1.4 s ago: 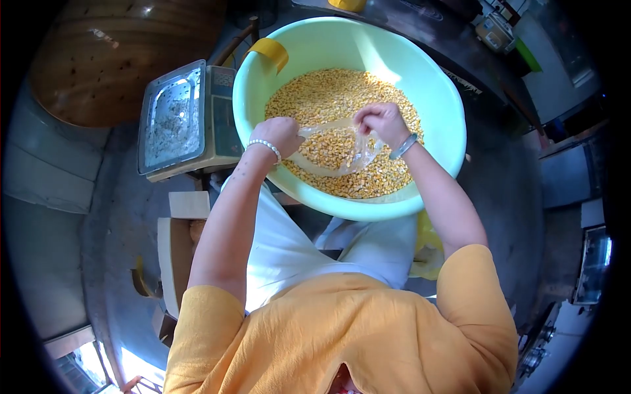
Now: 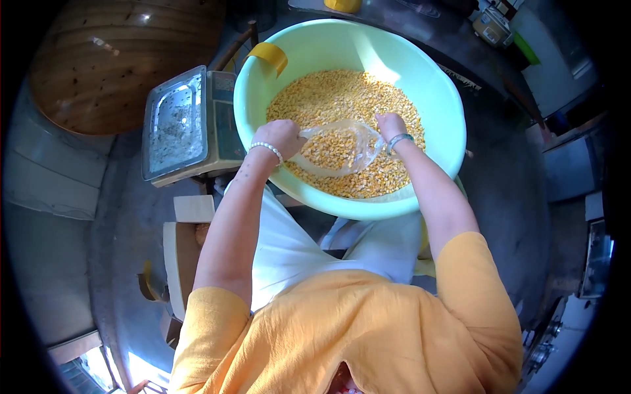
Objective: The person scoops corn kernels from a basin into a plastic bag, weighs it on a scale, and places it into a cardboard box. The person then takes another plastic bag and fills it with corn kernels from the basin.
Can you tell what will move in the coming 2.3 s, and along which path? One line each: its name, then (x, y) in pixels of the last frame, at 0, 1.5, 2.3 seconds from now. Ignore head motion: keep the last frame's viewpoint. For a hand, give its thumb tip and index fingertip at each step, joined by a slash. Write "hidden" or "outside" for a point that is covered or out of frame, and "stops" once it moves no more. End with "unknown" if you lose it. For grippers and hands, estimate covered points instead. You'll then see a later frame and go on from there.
right hand: (373, 116)/(379, 123) (341, 138)/(331, 132) (357, 140)/(361, 138)

